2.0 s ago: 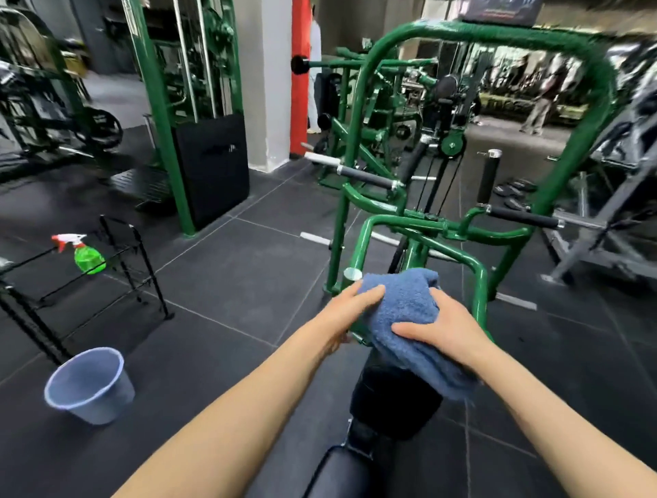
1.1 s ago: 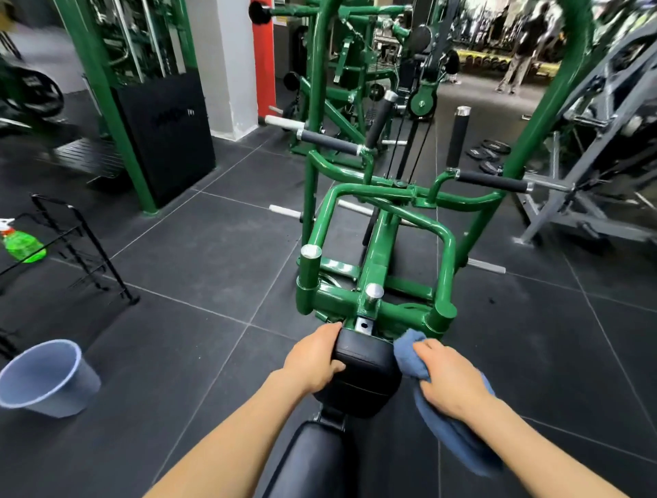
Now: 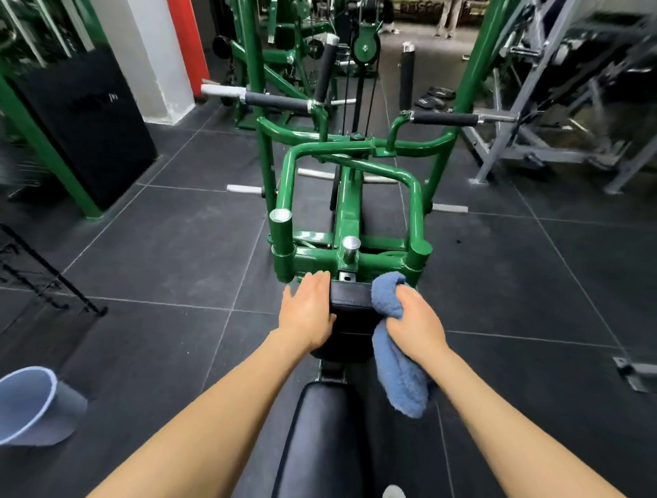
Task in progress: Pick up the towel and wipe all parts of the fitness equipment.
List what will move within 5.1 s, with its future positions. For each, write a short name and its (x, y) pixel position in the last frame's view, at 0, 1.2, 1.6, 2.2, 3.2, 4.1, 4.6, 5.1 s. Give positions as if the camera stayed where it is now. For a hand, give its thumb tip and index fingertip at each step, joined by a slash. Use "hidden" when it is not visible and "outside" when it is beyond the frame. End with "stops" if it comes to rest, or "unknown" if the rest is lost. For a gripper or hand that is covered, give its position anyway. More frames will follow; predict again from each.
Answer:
blue towel: (395, 351) (394, 348) (390, 356) (332, 405) (290, 419) (309, 348) (318, 373) (335, 390)
left hand: (332, 313)/(327, 275) (365, 326)/(366, 286) (368, 324)/(366, 286) (368, 328)/(368, 289) (320, 353)/(323, 348) (308, 294)/(318, 289) (305, 319)/(317, 324) (312, 343)/(324, 353)
right hand: (398, 318)/(391, 307) (395, 325)/(386, 301) (391, 335)/(384, 313) (355, 367)/(350, 361) (288, 373)/(296, 356) (350, 295)/(358, 281) stops

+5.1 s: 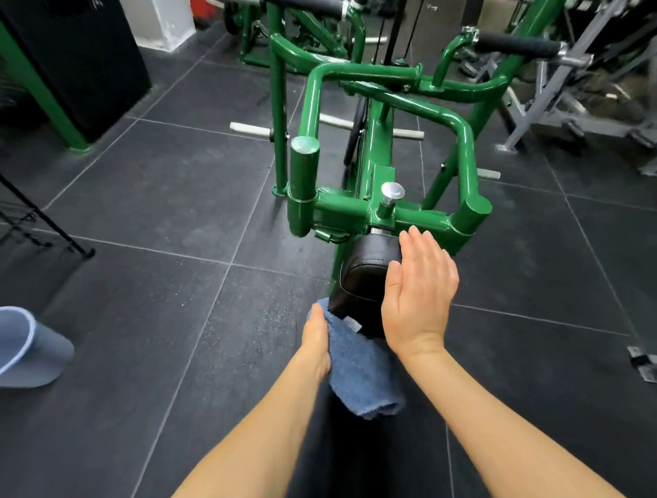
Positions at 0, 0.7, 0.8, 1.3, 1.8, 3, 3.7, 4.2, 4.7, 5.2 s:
blue towel: (359, 368) (448, 370) (459, 324) (428, 343) (418, 278) (438, 329) (427, 373) (417, 364) (417, 322) (409, 338)
left hand: (333, 310)/(347, 323) (418, 314)/(441, 320) (401, 286)/(427, 292) (356, 323)/(367, 330) (360, 273)/(348, 253) (410, 257)/(348, 236) (395, 280)/(337, 253) (413, 354)/(418, 353) (358, 346)/(367, 344) (383, 329)/(374, 324)
right hand: (398, 258)/(406, 233) (450, 383)/(448, 317) (467, 342)/(458, 278) (437, 358)/(412, 340) (431, 313)/(414, 258) (456, 302)/(449, 264) (440, 347)/(432, 337) (419, 350)/(423, 341) (384, 340)/(368, 327) (424, 355)/(423, 324)

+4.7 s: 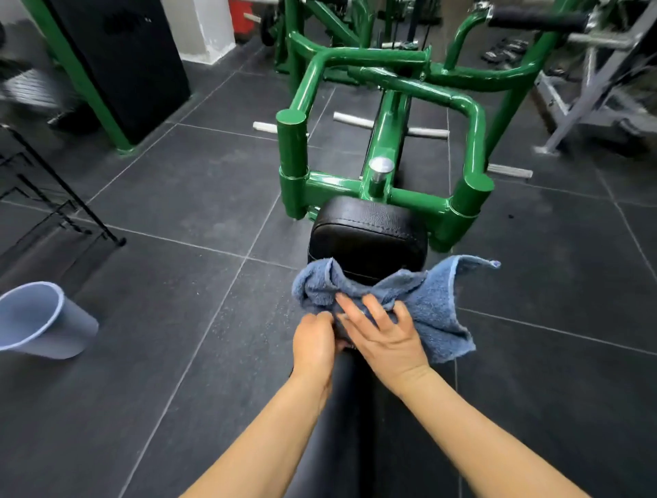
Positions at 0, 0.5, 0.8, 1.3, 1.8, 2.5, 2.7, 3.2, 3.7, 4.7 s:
blue towel: (395, 300) (375, 310) (367, 293) (359, 311) (344, 299) (303, 332) (267, 267) (319, 202) (307, 180) (280, 212)
left hand: (332, 322)/(340, 320) (348, 298)/(345, 297) (330, 292)/(300, 246) (321, 334)/(322, 308) (316, 302)/(309, 292) (289, 309)/(319, 322) (247, 240)/(256, 247) (327, 172)/(331, 186) (323, 164)/(314, 162) (302, 203)/(286, 201)
right hand: (357, 315)/(344, 303) (390, 328)/(385, 290) (387, 321)/(387, 291) (351, 331)/(340, 322) (334, 312)/(322, 302) (298, 354)/(290, 303) (284, 315)/(284, 236) (366, 197)/(360, 181) (402, 191)/(393, 169) (417, 188)/(417, 168)

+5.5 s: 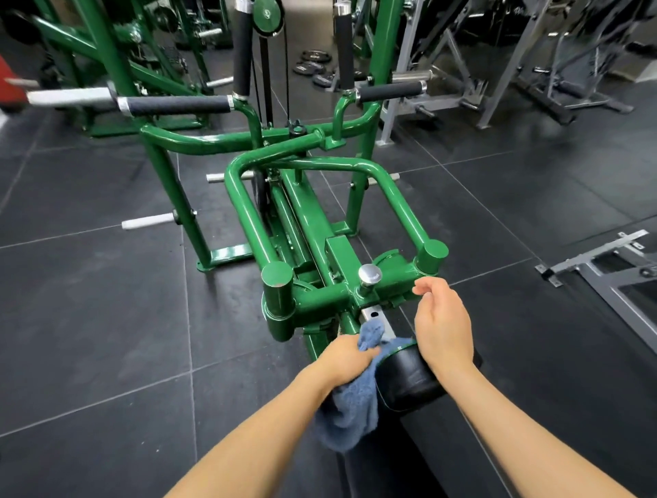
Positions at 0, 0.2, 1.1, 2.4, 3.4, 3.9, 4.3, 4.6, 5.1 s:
blue towel: (355, 395) (341, 404) (459, 330) (475, 330) (494, 392) (469, 375) (467, 446) (414, 420) (381, 432)
left hand: (380, 346)/(368, 362) (362, 354)/(355, 364) (405, 320)/(383, 290) (426, 324)/(409, 289) (402, 337)/(395, 340) (352, 344)/(388, 359) (325, 386)/(352, 402) (361, 387)/(372, 405) (346, 398)/(350, 405)
right hand: (432, 297)/(416, 283) (423, 295)/(413, 288) (427, 312)/(430, 314) (439, 320)/(454, 315) (508, 351)/(501, 346) (412, 440)/(403, 400) (471, 432)/(471, 419) (426, 410)/(448, 402) (397, 424)/(381, 413)

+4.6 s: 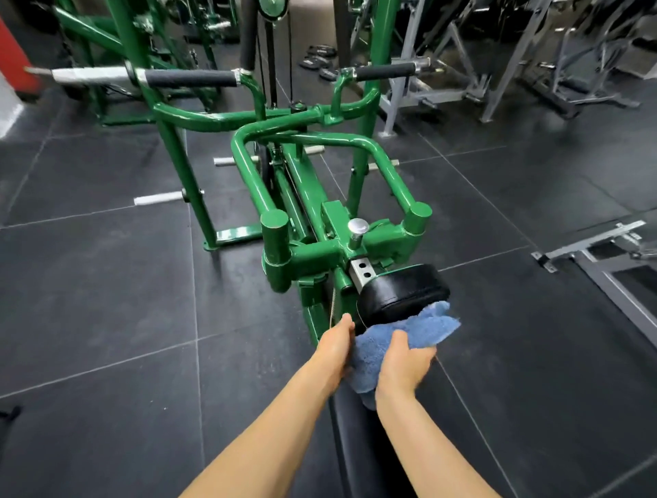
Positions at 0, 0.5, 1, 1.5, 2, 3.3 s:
blue towel: (390, 344) (366, 369) (372, 376) (321, 374) (169, 367) outside
left hand: (346, 317)/(354, 329) (334, 334)/(337, 337) (327, 329)/(336, 340) (307, 336)/(310, 367) (148, 336)/(178, 338) outside
right hand: (400, 333)/(421, 331) (380, 361)/(367, 354) (376, 368)/(363, 362) (322, 368)/(321, 352) (142, 375)/(167, 327) outside

